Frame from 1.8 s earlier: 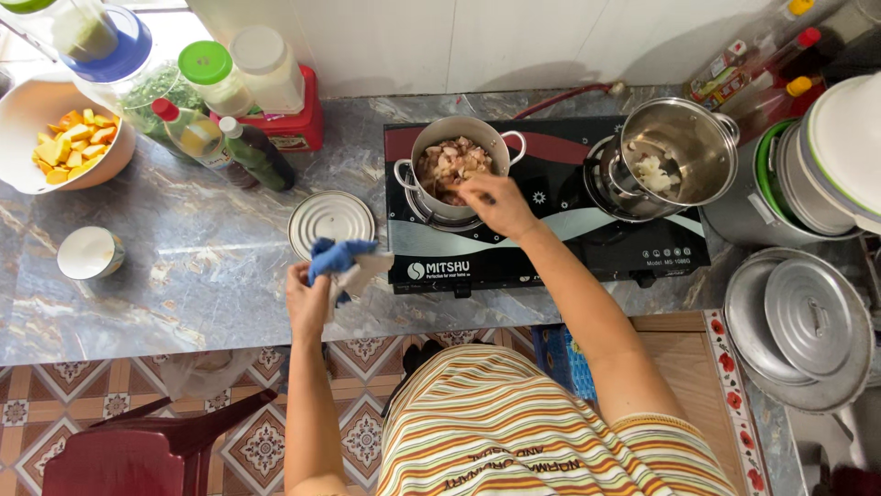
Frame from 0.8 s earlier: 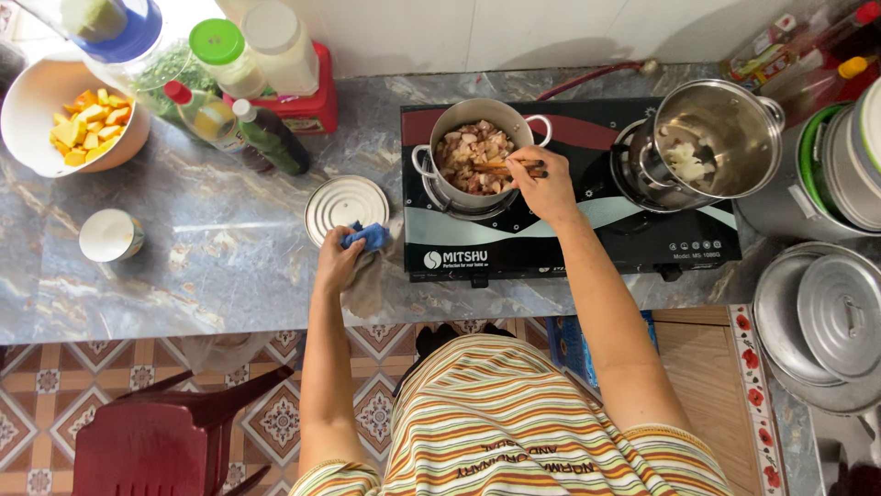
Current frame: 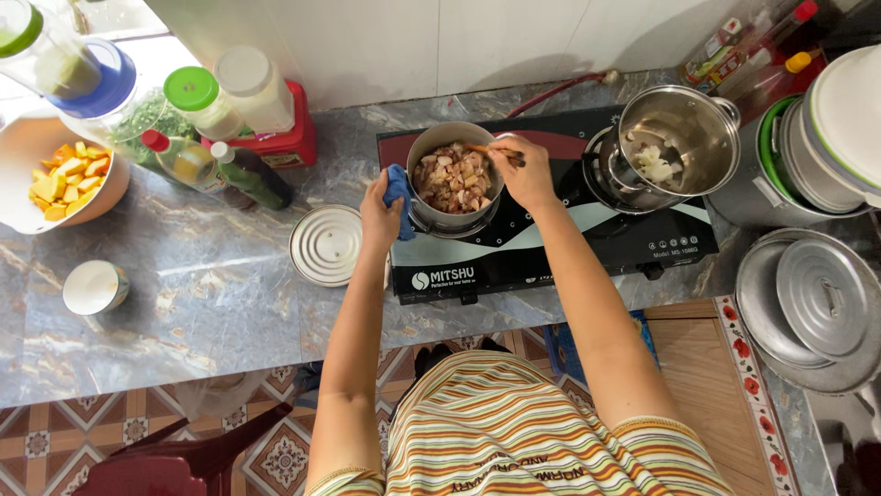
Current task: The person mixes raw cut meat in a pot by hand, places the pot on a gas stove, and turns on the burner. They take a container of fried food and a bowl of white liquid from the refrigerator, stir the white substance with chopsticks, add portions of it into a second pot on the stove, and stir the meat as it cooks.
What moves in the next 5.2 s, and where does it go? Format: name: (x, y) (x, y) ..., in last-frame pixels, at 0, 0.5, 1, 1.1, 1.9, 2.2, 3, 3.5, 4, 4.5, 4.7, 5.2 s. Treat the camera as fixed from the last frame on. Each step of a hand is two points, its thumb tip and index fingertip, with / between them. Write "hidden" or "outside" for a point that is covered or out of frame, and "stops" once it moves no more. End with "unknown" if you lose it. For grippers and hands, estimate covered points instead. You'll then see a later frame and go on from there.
blue cloth: (399, 196) (400, 199) (405, 202) (403, 204) (401, 199) (404, 198) (401, 201) (403, 199) (403, 201) (365, 212) (388, 232) (367, 173)
pair of wooden chopsticks: (494, 152) (501, 183) (497, 182) (510, 169) (475, 210) (507, 177) (483, 190) (481, 185) (477, 191) (513, 172) (515, 168) (499, 191)
left hand: (400, 199)/(385, 169) (397, 196)/(392, 173) (399, 191)/(391, 173) (397, 193)/(390, 174) (396, 191)/(390, 167) (397, 193)/(392, 169) (397, 190)/(394, 167) (396, 193)/(394, 171) (396, 194)/(393, 172) (354, 190)/(355, 185) (391, 226)/(367, 200) (375, 186)/(352, 164)
right hand: (490, 150)/(492, 147) (496, 189)/(493, 185) (498, 176)/(496, 177) (514, 163)/(513, 167) (468, 207)/(470, 203) (499, 170)/(499, 173) (484, 186)/(483, 183) (483, 185)/(479, 182) (469, 190)/(467, 187) (504, 159)/(509, 165) (511, 159)/(516, 166) (495, 193)/(496, 190)

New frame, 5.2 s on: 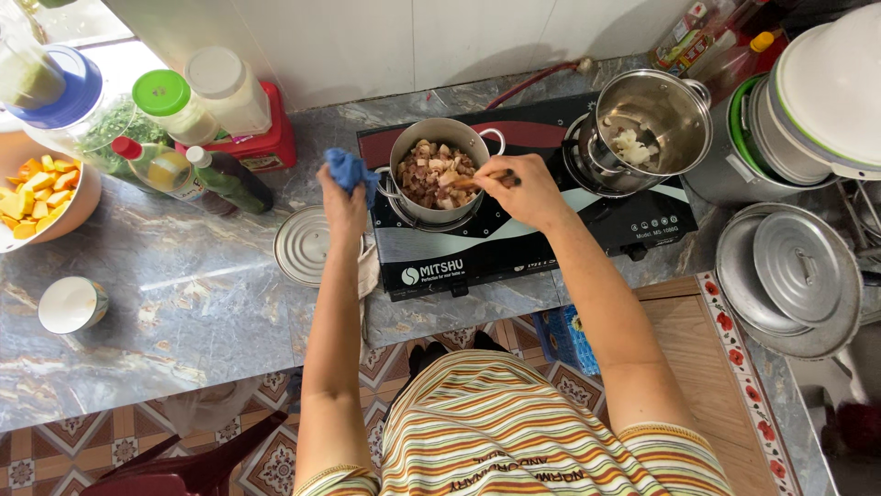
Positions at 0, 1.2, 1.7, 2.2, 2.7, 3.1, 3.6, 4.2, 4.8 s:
blue cloth: (350, 172) (380, 177) (381, 176) (378, 174) (366, 173) (359, 172) (360, 180) (376, 194) (382, 195)
pair of wooden chopsticks: (483, 180) (479, 186) (486, 175) (493, 194) (492, 207) stops
left hand: (358, 185)/(333, 164) (378, 181)/(368, 166) (378, 181)/(368, 164) (376, 181)/(363, 164) (366, 177)/(349, 164) (359, 177)/(340, 164) (359, 186)/(344, 171) (375, 201)/(357, 182) (381, 202)/(364, 182)
right hand: (479, 184)/(480, 181) (465, 183)/(463, 179) (475, 163)/(473, 167) (470, 181)/(473, 182) (573, 245)/(581, 256) (546, 231)/(541, 244) (544, 247)/(536, 257) (554, 254)/(546, 263) (542, 283)/(570, 267)

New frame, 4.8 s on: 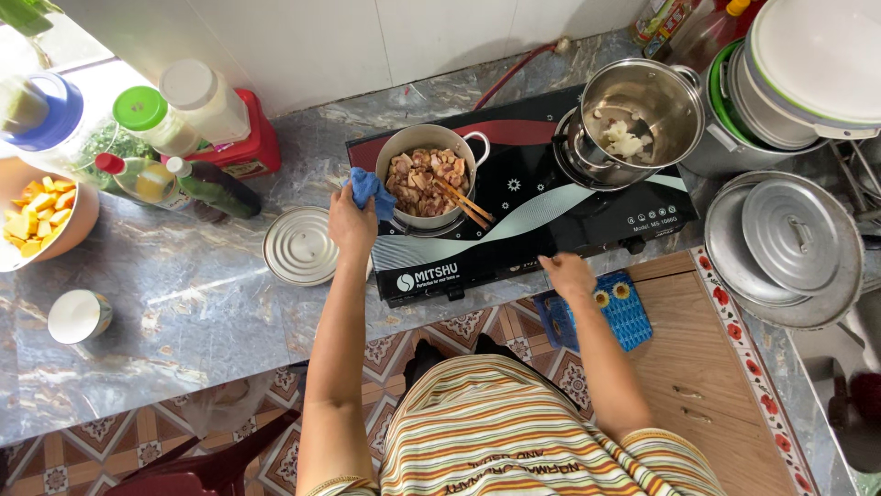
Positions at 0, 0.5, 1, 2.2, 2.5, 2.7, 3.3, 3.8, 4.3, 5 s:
blue cloth: (370, 192) (347, 194) (366, 187) (359, 189) (356, 192) (358, 192) (365, 189) stops
pair of wooden chopsticks: (464, 203) (463, 184) (448, 183) (450, 181) (439, 194) (448, 197) (444, 165) (439, 196) (440, 148) (450, 179)
left hand: (370, 199)/(352, 180) (351, 212)/(334, 182) (370, 209)/(355, 176) (366, 199)/(359, 179) (362, 201)/(356, 181) (364, 201)/(359, 182) (373, 200)/(366, 179) stops
right hand: (539, 270)/(567, 251) (464, 179)/(464, 172) (456, 185)/(452, 179) (451, 188)/(446, 185) (429, 210)/(426, 205) (432, 203)/(428, 199) (449, 169)/(443, 166) (441, 203)/(437, 198) (452, 148)/(451, 143) (461, 181)/(459, 175)

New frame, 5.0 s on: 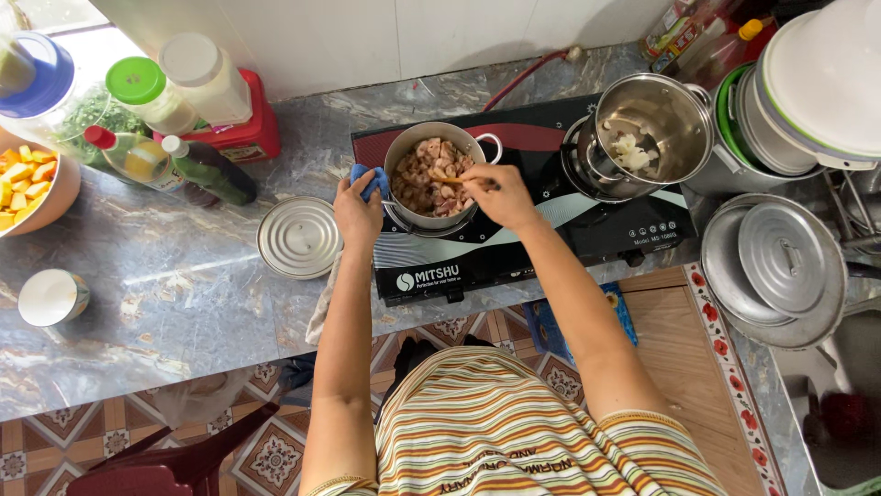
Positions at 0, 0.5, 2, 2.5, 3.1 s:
pair of wooden chopsticks: (465, 182) (475, 153) (462, 200) (496, 162) (470, 182)
right hand: (464, 182)/(463, 176) (477, 149)/(473, 147) (457, 202)/(455, 202) (498, 159)/(497, 161) (473, 183)/(468, 179)

